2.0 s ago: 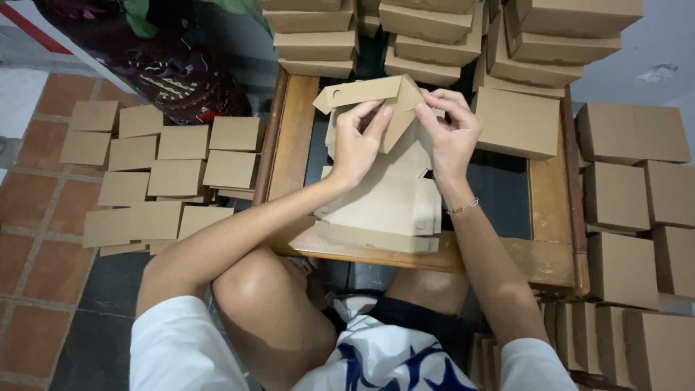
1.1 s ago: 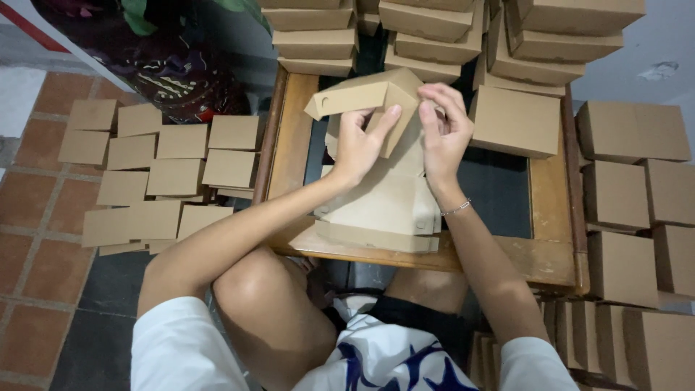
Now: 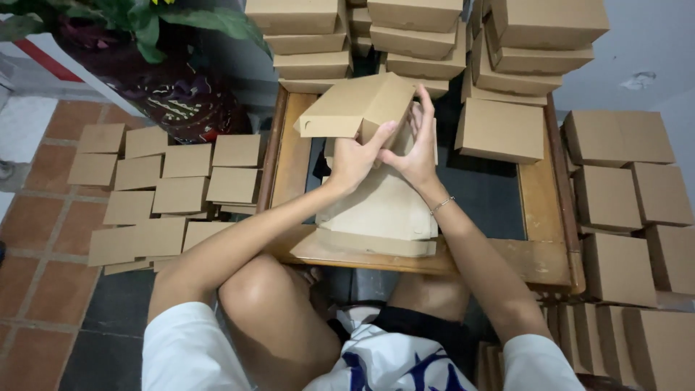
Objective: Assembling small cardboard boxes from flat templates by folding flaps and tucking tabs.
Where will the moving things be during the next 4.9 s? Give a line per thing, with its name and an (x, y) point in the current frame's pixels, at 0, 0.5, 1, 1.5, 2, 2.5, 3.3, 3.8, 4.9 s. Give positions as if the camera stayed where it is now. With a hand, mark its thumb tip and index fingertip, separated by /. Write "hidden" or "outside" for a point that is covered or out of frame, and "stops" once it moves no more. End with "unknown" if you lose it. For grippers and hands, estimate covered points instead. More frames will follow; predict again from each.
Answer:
partly folded brown cardboard box: (367, 108) (366, 112) (366, 111) (347, 106) (344, 111) (348, 109) (357, 94) (367, 96) (347, 107)
left hand: (385, 128)/(381, 121) (387, 129)/(378, 117) (389, 128)/(385, 120) (386, 141)/(394, 127) (378, 145)/(379, 129) (384, 149)/(381, 140) (362, 98)/(360, 90) (389, 127)/(386, 112) (361, 145)/(361, 151)
right hand: (369, 152)/(422, 84) (378, 147)/(416, 86) (378, 145)/(411, 84) (399, 123)/(401, 117) (394, 133)/(396, 133) (385, 137)/(386, 137) (384, 143)/(396, 87) (383, 141)/(402, 88) (374, 131)/(382, 118)

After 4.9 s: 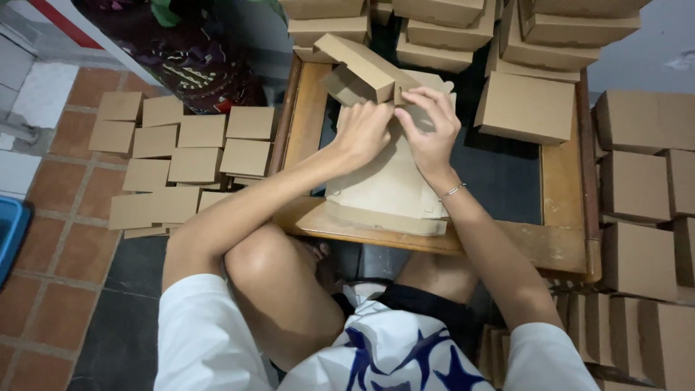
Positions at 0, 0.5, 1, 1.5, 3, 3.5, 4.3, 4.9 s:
partly folded brown cardboard box: (366, 78) (375, 85) (393, 82) (391, 79) (369, 97) (369, 92) (367, 87) (365, 87)
left hand: (378, 121)/(378, 127) (404, 130)/(407, 133) (430, 135)/(429, 99) (427, 115)/(428, 87) (410, 108)/(414, 97) (400, 100)/(404, 89) (402, 100)/(404, 100) (398, 97)/(406, 94)
right hand: (393, 105)/(403, 91) (409, 97)/(417, 84) (448, 89)/(448, 77) (447, 87)/(449, 72) (421, 102)/(424, 85) (420, 97)/(419, 87) stops

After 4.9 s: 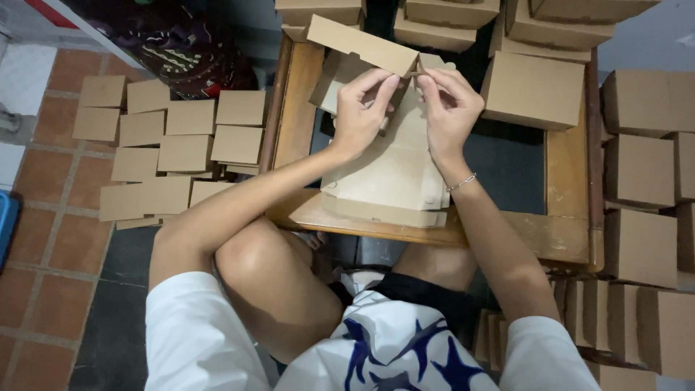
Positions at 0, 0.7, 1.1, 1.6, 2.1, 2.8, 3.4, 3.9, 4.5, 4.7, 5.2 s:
partly folded brown cardboard box: (361, 72) (355, 88) (354, 88) (350, 86) (353, 85) (360, 94) (438, 86) (385, 119) (388, 113) (388, 114) (389, 121)
left hand: (396, 83)/(404, 79) (396, 89)/(401, 81) (399, 88)/(402, 82) (395, 84)/(398, 79) (398, 94)/(401, 82) (400, 98)/(412, 94) (459, 154)/(467, 133) (374, 74)/(385, 76) (371, 73)/(390, 77) (374, 78)/(391, 79) (389, 73)/(392, 76)
right hand: (420, 80)/(422, 68) (415, 86)/(417, 76) (410, 83)/(413, 79) (410, 82)/(408, 77) (405, 90)/(408, 82) (415, 86)/(426, 69) (432, 89)/(427, 81) (413, 99)/(405, 110) (405, 96)/(397, 98) (406, 94)/(400, 98) (411, 96)/(407, 92)

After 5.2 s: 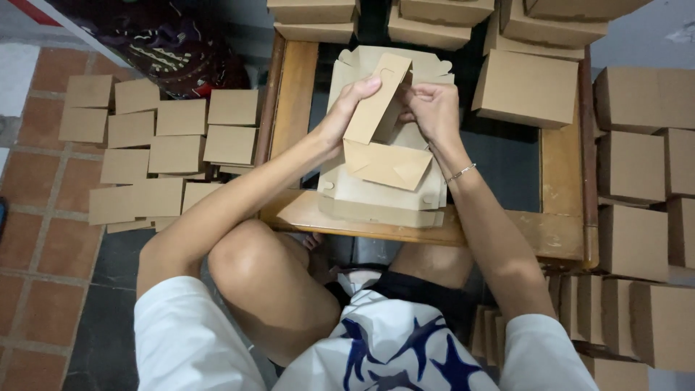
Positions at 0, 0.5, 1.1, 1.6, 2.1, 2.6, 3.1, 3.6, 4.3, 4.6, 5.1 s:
partly folded brown cardboard box: (384, 119) (384, 115) (384, 119) (384, 117) (385, 119) (386, 120) (381, 116) (383, 75) (407, 73) (411, 70) (393, 84)
left hand: (385, 71)/(387, 74) (370, 77)/(395, 83) (372, 81)/(393, 86) (369, 67)/(383, 78) (371, 65)/(387, 83) (373, 70)/(387, 81) (364, 81)/(381, 59) (408, 118)/(361, 33) (402, 107)/(383, 45) (389, 97)/(382, 46) (362, 69)/(342, 29)
right hand: (406, 94)/(402, 90) (405, 87)/(392, 91) (401, 89)/(397, 95) (400, 82)/(391, 82) (396, 89)/(393, 87) (403, 88)/(397, 90) (406, 75)/(399, 74) (402, 123)/(415, 116) (400, 101)/(406, 72) (397, 101)/(395, 81) (435, 68)/(436, 53)

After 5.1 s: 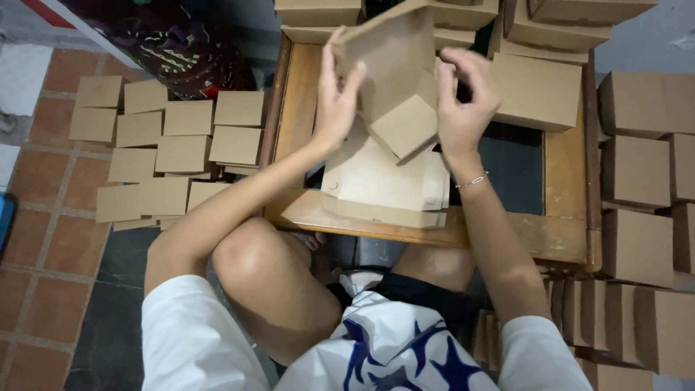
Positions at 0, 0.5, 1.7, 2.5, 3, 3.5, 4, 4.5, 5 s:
partly folded brown cardboard box: (397, 85) (381, 89) (407, 68) (351, 81) (366, 73) (362, 67) (363, 72) (364, 71) (373, 62)
left hand: (366, 70)/(347, 29) (320, 56)/(313, 54) (417, 113)/(415, 62) (411, 95)/(416, 99) (417, 74)/(430, 73) (429, 58)/(442, 59) (422, 75)/(430, 69) stops
right hand: (439, 68)/(440, 54) (469, 55)/(452, 32) (395, 111)/(398, 110) (403, 109)/(413, 76) (428, 66)/(426, 54) (436, 38)/(435, 35) (435, 50)/(431, 49) (434, 59)/(434, 54) (433, 61)/(434, 61)

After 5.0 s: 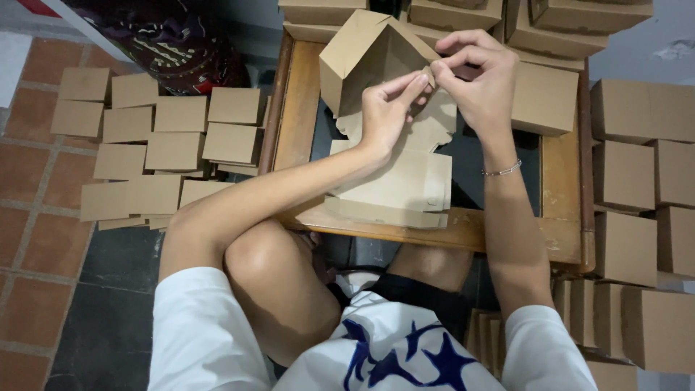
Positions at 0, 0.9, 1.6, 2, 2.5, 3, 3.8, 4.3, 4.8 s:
partly folded brown cardboard box: (375, 63) (364, 71) (360, 68) (361, 70) (363, 69) (376, 60) (389, 113) stops
left hand: (423, 80)/(431, 77) (425, 87)/(428, 73) (418, 83)/(422, 70) (421, 86)/(426, 76) (418, 84)/(425, 75) (438, 104)/(438, 58) (423, 158)/(437, 128) (424, 159)/(436, 136) (428, 157)/(436, 142)
right hand: (435, 65)/(436, 65) (430, 70)/(433, 66) (428, 70)/(428, 60) (429, 76)/(429, 71) (419, 89)/(424, 77) (455, 60)/(454, 48) (424, 85)/(421, 80) (418, 91)/(417, 83) (420, 88)/(415, 79)

